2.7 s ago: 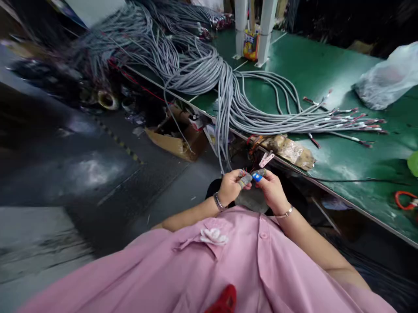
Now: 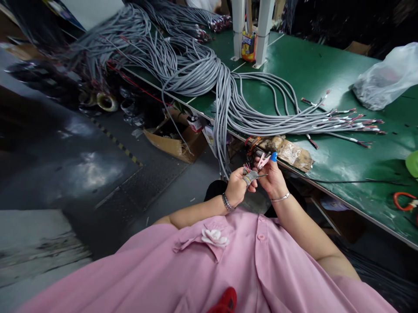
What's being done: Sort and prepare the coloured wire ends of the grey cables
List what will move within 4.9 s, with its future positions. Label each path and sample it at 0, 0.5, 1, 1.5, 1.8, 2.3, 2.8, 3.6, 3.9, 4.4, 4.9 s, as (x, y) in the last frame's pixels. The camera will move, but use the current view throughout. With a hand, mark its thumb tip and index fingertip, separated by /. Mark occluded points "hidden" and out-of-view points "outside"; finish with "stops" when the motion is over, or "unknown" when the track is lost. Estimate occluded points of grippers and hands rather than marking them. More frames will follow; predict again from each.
grey cable with coloured wire ends: (227, 173) (225, 172) (226, 172) (225, 173) (223, 172) (220, 169) (220, 169) hidden hidden hidden hidden
bunch of grey cables with coloured wire ends: (266, 122) (266, 122) (266, 122) (266, 122) (266, 122) (266, 122) (266, 122) (272, 121) (270, 115) (234, 106) (203, 122)
left hand: (257, 172)/(253, 176) (254, 174)/(249, 177) (256, 170)/(250, 173) (254, 174)/(249, 177) (249, 176)/(245, 179) (250, 181)/(248, 173) (248, 141)/(255, 126) (290, 137)/(289, 125) (293, 122)/(292, 113) (249, 80)/(237, 86) unknown
right hand: (273, 151)/(263, 158) (271, 156)/(262, 160) (270, 153)/(264, 159) (277, 155)/(263, 159) (276, 159)/(264, 162) (281, 170)/(276, 169) (311, 159)/(307, 154) (311, 161)/(307, 161) (313, 161)/(307, 160) (313, 159)/(307, 157) (307, 163)/(307, 156)

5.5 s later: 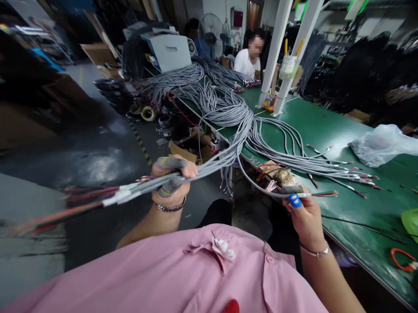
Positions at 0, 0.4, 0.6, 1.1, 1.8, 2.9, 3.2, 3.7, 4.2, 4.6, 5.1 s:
bunch of grey cables with coloured wire ends: (212, 165) (232, 161) (232, 164) (235, 164) (231, 168) (216, 174) (223, 167) (229, 163) (237, 175) (239, 167) (241, 169)
left hand: (179, 184)/(187, 169) (246, 202)/(250, 198) (253, 206)/(256, 206) (245, 206)/(245, 207) (228, 223)/(235, 210) (187, 175)/(191, 178) (205, 176)/(213, 173) (241, 199)/(238, 206) (249, 219)/(243, 219) (249, 201)/(249, 200) (257, 209)/(251, 212)
right hand: (290, 196)/(286, 197) (241, 213)/(241, 210) (250, 214)/(250, 210) (248, 210)/(246, 210) (244, 202)/(241, 195) (243, 183)/(245, 183) (233, 191)/(235, 190) (237, 206)/(234, 198) (260, 207)/(259, 207) (250, 207)/(247, 206) (257, 203)/(258, 203)

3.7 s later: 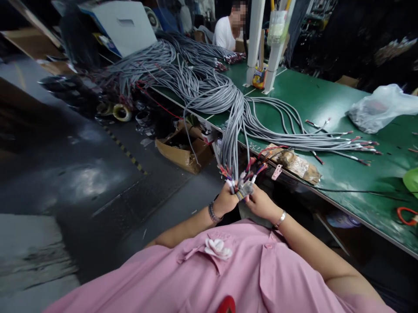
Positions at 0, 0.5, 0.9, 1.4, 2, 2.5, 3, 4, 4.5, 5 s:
bunch of grey cables with coloured wire ends: (231, 155) (237, 166) (237, 157) (240, 159) (240, 155) stops
left hand: (250, 191)/(247, 198) (260, 208)/(254, 209) (258, 191)/(258, 189) (268, 197)/(262, 201) (266, 189)/(259, 191) (267, 192)/(260, 192) (268, 197)/(261, 198) (265, 188)/(260, 192) (266, 194)/(261, 198) (267, 195)/(262, 199)
right hand: (245, 197)/(241, 189) (272, 195)/(269, 194) (260, 196)/(257, 196) (267, 191)/(267, 191) (268, 189)/(266, 186) (266, 186)/(265, 189) (264, 188)/(263, 189) (268, 186)/(268, 190) (270, 189)/(267, 181) (268, 188)/(268, 183)

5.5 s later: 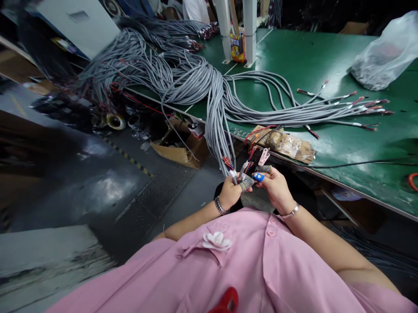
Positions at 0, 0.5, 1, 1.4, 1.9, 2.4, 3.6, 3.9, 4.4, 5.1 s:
left hand: (253, 180)/(251, 187) (257, 176)/(254, 181) (261, 172)/(258, 176) (257, 171)/(256, 177) (259, 173)/(257, 179) (257, 171)/(257, 177) (258, 171)/(258, 174) (258, 172)/(258, 176) stops
right hand: (255, 175)/(259, 171) (271, 155)/(262, 162) (272, 151)/(260, 158) (271, 150)/(258, 157) (275, 150)/(263, 157) stops

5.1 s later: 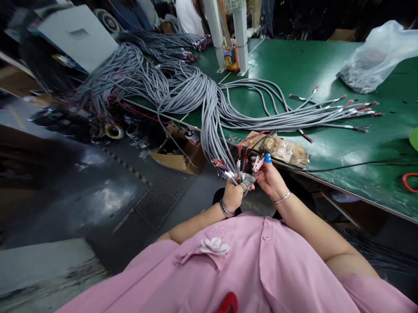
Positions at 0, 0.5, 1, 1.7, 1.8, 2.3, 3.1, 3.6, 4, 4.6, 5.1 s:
left hand: (253, 178)/(253, 184) (249, 181)/(248, 186) (253, 177)/(252, 184) (248, 181)/(248, 186) (248, 180)/(248, 185) (251, 176)/(251, 182) (254, 188)/(250, 195) (248, 182)/(247, 192) (246, 179)/(245, 187) (251, 177)/(249, 186) (253, 176)/(251, 185)
right hand: (266, 154)/(258, 162) (267, 155)/(258, 161) (264, 156)/(256, 162) (265, 154)/(256, 160) (264, 156)/(256, 161) (263, 156)/(256, 161) (249, 182)/(248, 182) (250, 181)/(252, 183) (251, 183)/(252, 182) (262, 161)/(258, 168) (265, 155)/(256, 162)

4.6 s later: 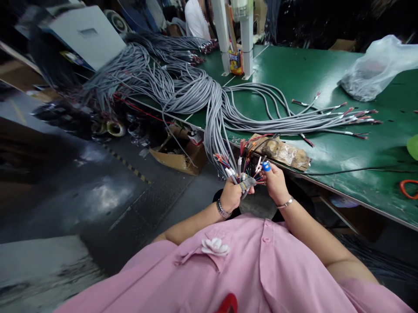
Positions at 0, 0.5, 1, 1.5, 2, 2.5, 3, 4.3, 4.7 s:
right hand: (264, 163)/(260, 169) (267, 157)/(259, 164) (270, 158)/(260, 163) (266, 158)/(259, 162) (267, 158)/(259, 163) (267, 157)/(252, 166) (272, 158)/(258, 165) (267, 158)/(257, 165) (265, 158)/(260, 164)

